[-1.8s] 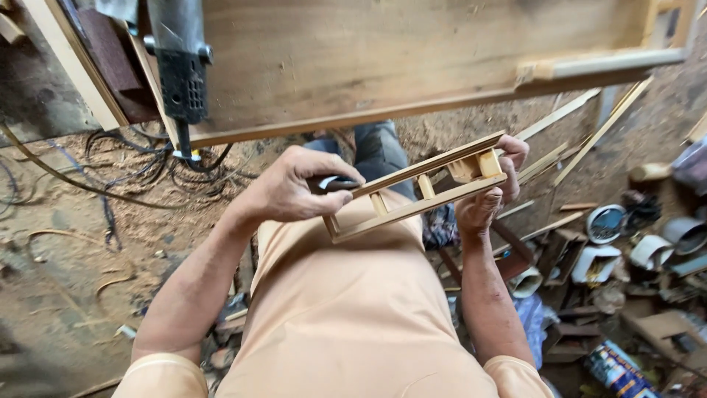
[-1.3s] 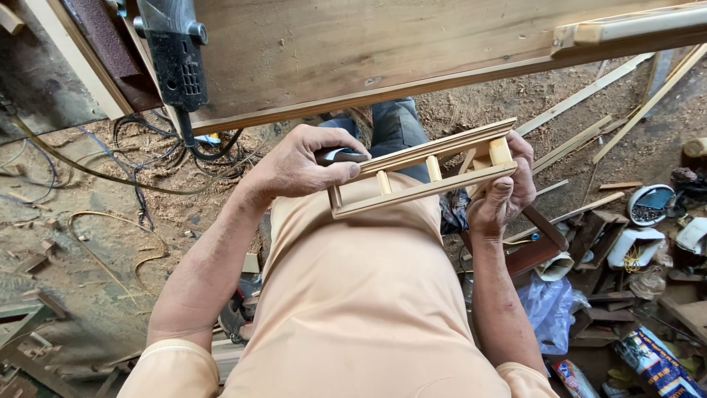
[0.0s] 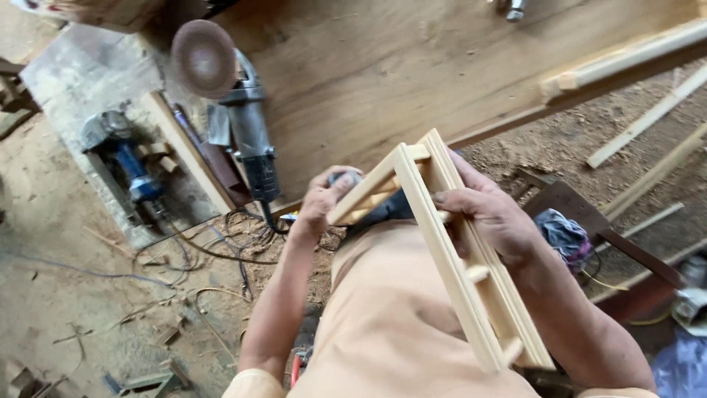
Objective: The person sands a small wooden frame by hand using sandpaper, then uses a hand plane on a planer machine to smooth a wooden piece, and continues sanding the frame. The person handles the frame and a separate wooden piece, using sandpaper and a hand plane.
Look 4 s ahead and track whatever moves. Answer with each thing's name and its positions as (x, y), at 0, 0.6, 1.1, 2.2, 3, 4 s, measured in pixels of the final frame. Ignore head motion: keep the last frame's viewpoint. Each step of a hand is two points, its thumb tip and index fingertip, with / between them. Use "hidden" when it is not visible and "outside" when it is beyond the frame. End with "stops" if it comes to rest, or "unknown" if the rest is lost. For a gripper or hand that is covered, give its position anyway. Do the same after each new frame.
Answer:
L-shaped wooden rail frame: (431, 210) (557, 216) (524, 228) (539, 187) (602, 214) hidden
folded blue-grey sandpaper: (345, 180) (465, 242) (515, 166) (497, 148) (487, 228) (376, 36)
angle grinder with sanding disc: (247, 124) (247, 124) (247, 124) (247, 124) (247, 124) (249, 101)
left hand: (349, 173)/(352, 166) (494, 250)/(474, 238) (551, 164)/(520, 171) (541, 142)/(519, 160) (492, 238)/(480, 243) (277, 129)/(232, 111)
right hand: (436, 200)/(434, 146) (578, 192)/(623, 170) (540, 200)/(602, 179) (507, 210)/(580, 190) (630, 220)/(636, 224) unknown

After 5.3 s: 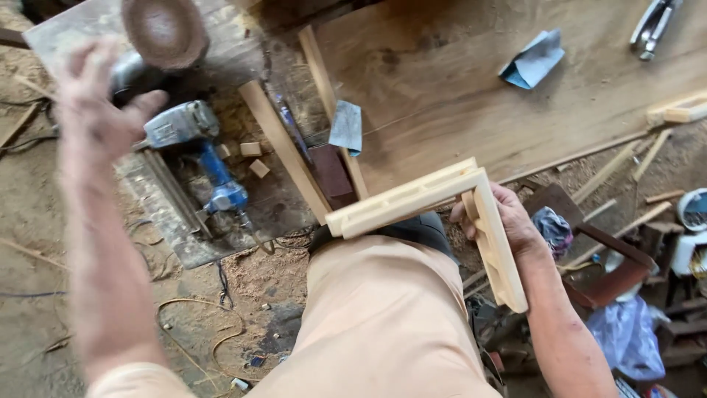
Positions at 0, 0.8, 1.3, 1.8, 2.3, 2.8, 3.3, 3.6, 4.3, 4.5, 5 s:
L-shaped wooden rail frame: (458, 193) (491, 161) (488, 144) (515, 166) (493, 170) (428, 189) (400, 187) (391, 188) (393, 180) stops
angle grinder with sanding disc: (141, 64) (189, 98) (189, 98) hidden hidden hidden hidden hidden hidden hidden hidden
left hand: (162, 96)/(116, 39) (346, 119)/(329, 87) (414, 185)/(404, 146) (457, 190)/(467, 145) (444, 194)/(454, 187) (404, 135)/(427, 131) (397, 202)/(387, 196) (403, 224)/(378, 209) (401, 216)/(373, 205) stops
right hand: (468, 211)/(467, 208) (504, 165)/(490, 169) (502, 143)/(487, 151) (490, 190)/(500, 172) (516, 192)/(516, 174) (489, 178)/(481, 169) (500, 173)/(481, 164) (488, 179)/(470, 170) (481, 183)/(474, 174) stops

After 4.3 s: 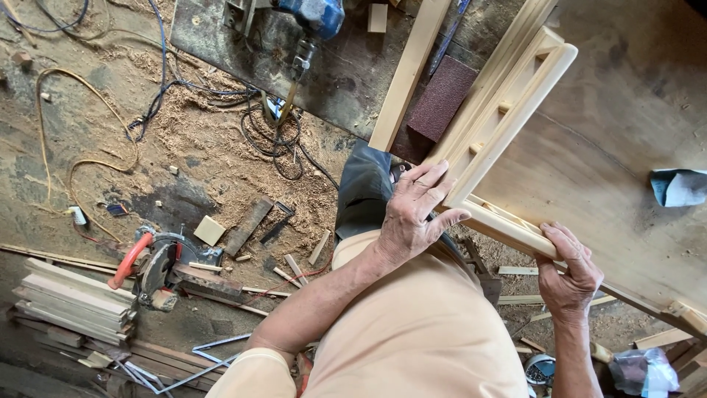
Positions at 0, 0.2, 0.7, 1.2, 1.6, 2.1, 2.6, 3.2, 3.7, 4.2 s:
L-shaped wooden rail frame: (477, 171) (476, 171) (477, 171) (478, 171) (478, 173) (472, 179) (472, 180) (475, 173) (469, 184) (473, 178)
left hand: (469, 212)/(453, 177) (469, 213)/(453, 178) (468, 212)/(454, 180) (470, 213)/(453, 180) (472, 213)/(452, 177) (439, 211)/(427, 180) (439, 201)/(434, 182) stops
right hand: (535, 244)/(545, 233) (538, 244)/(546, 233) (536, 245)/(547, 233) (535, 244)/(547, 233) (553, 247)/(566, 202) (506, 118)/(522, 93) (501, 109)/(520, 108) (515, 120)/(576, 84) unknown

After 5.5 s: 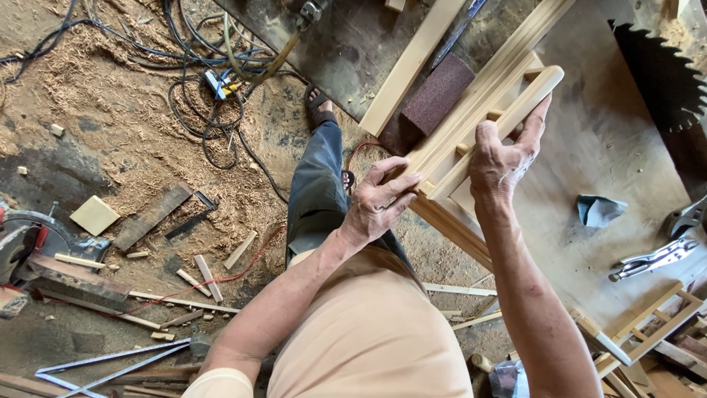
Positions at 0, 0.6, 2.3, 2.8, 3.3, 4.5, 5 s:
left hand: (414, 192)/(419, 175) (415, 191)/(418, 173) (412, 196)/(412, 175) (415, 192)/(417, 175) (417, 193)/(420, 180) (415, 192)/(420, 180) (403, 198)/(400, 176)

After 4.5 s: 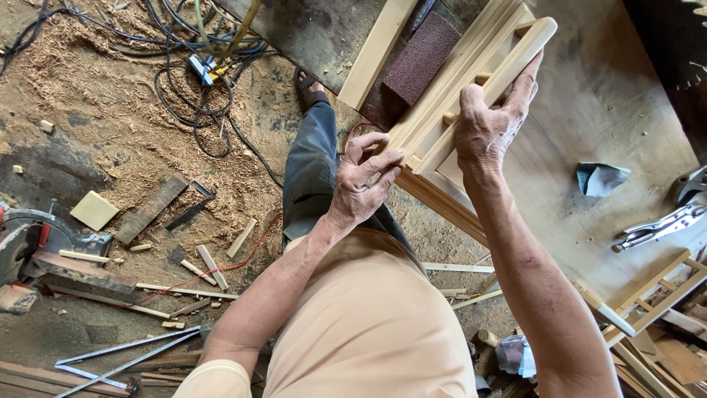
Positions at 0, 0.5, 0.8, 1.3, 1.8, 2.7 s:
L-shaped wooden rail frame: (447, 135) (433, 143) (431, 156) (444, 146) (440, 163) (440, 183)
left hand: (398, 166)/(401, 152) (386, 173)/(380, 150) (383, 176)/(375, 153) (399, 183)/(397, 154) (413, 165)/(422, 152) (424, 168)/(433, 152)
right hand: (478, 93)/(546, 48) (478, 84)/(504, 63) unknown

